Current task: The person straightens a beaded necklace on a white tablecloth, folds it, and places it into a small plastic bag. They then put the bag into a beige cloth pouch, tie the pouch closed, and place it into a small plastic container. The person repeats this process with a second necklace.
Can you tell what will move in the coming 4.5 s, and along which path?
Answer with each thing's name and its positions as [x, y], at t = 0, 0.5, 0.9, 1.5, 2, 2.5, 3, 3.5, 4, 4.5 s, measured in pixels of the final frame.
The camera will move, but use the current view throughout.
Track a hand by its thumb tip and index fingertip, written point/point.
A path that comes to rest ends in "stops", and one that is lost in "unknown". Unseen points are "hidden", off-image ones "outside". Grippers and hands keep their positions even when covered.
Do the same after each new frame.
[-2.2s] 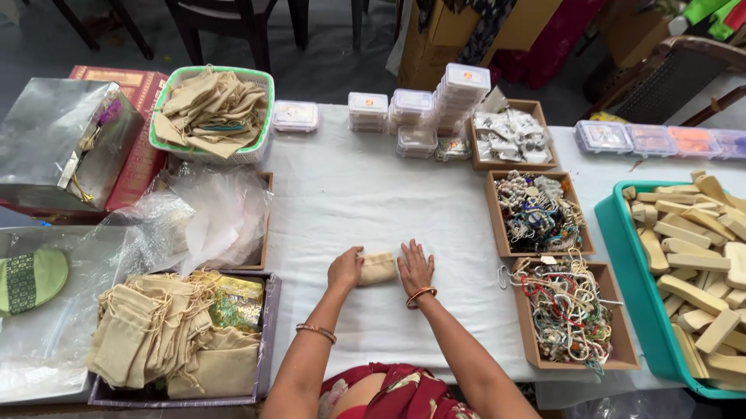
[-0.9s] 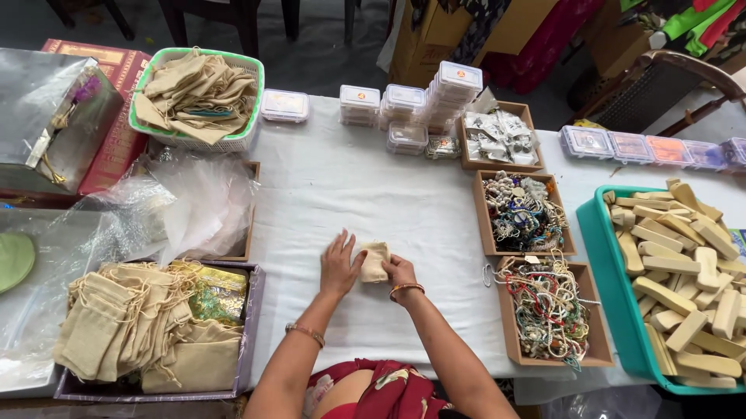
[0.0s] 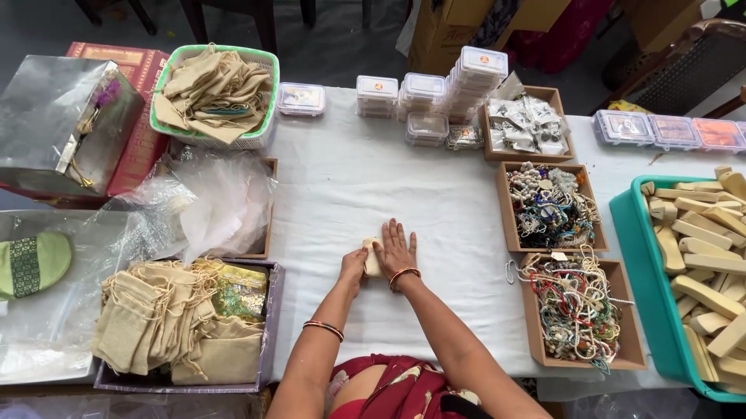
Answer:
beige cloth pouch: [371, 257] [379, 255] [377, 247] [387, 256] [386, 263] [393, 256] [388, 257] [397, 260] [387, 258] [387, 263]
left hand: [366, 246]/[374, 249] [365, 244]/[375, 248] [362, 244]/[371, 247] [376, 250]/[379, 248] [381, 252]/[379, 246] [377, 272]/[383, 263] [380, 274]/[384, 260] [395, 280]/[385, 259] [387, 256]/[389, 260] [384, 257]/[388, 262]
right hand: [373, 244]/[383, 223] [366, 306]/[366, 272] [366, 280]/[364, 253] [376, 268]/[393, 229] [399, 257]/[398, 254] [408, 275]/[401, 265] [382, 278]/[398, 249] [403, 278]/[401, 257] [399, 252]/[400, 235] [387, 260]/[390, 237]

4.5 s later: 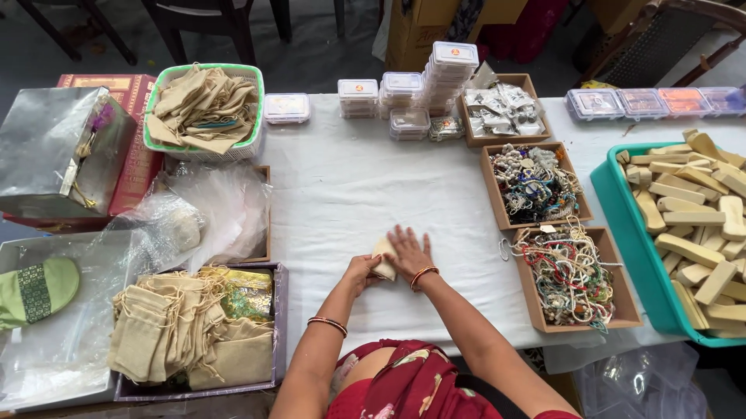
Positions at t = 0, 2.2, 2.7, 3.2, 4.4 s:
beige cloth pouch: [384, 260] [407, 268] [408, 269] [407, 266] [400, 253]
right hand: [384, 256]/[384, 234] [414, 256]/[406, 255] [415, 258]/[407, 257] [414, 256]/[405, 255] [405, 247]/[409, 242]

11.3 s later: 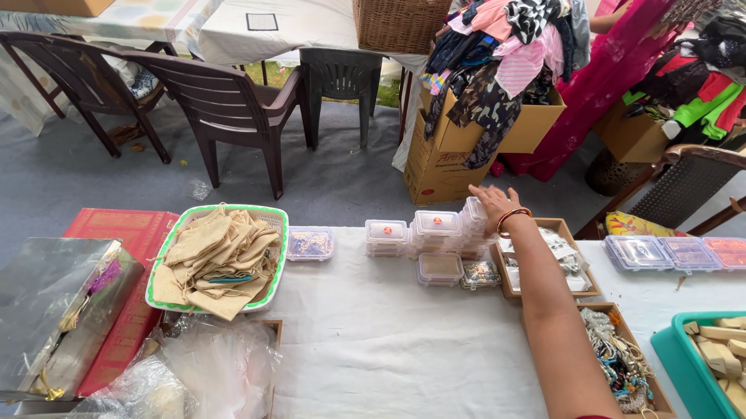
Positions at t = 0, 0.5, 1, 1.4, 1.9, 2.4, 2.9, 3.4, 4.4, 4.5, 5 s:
cream beaded necklace: hidden hidden hidden hidden outside outside outside outside outside [417, 412] [446, 418]
right hand: [487, 240]/[472, 187] outside/[426, 383] [646, 415]/[651, 406] outside outside outside/[537, 401] outside outside outside/[407, 401] outside/[416, 400] outside/[393, 411]

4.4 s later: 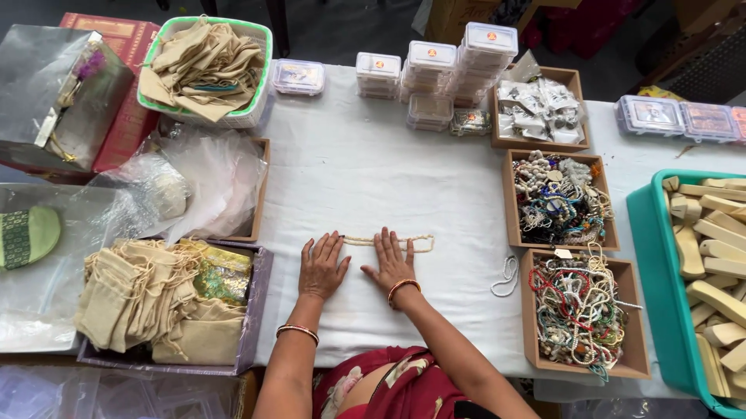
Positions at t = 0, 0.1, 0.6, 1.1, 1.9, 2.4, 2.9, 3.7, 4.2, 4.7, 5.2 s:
cream beaded necklace: [373, 242] [388, 238] [411, 241] [383, 238] [381, 235] [386, 238] [379, 237] [376, 240] stops
right hand: [365, 264]/[381, 231] [374, 263]/[390, 230] [359, 260]/[367, 235] [376, 255]/[384, 239] [404, 251]/[412, 236] [347, 263]/[352, 231] [386, 252]/[406, 224] [402, 254]/[408, 234] [412, 236]/[412, 231] [407, 238]/[409, 235] [410, 240]/[411, 238]

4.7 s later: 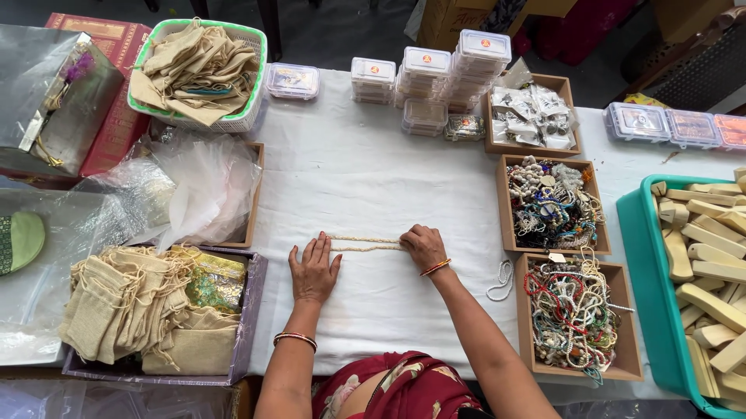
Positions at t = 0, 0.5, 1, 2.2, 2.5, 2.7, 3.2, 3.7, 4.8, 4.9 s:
right hand: [401, 242]/[403, 239] [404, 243]/[406, 242] [399, 245]/[402, 240] [345, 256]/[354, 223] [398, 256]/[417, 228] [378, 259]/[394, 229] [395, 246]/[397, 242] [378, 243]/[379, 229] [383, 243]/[388, 224] [395, 248]/[398, 226]

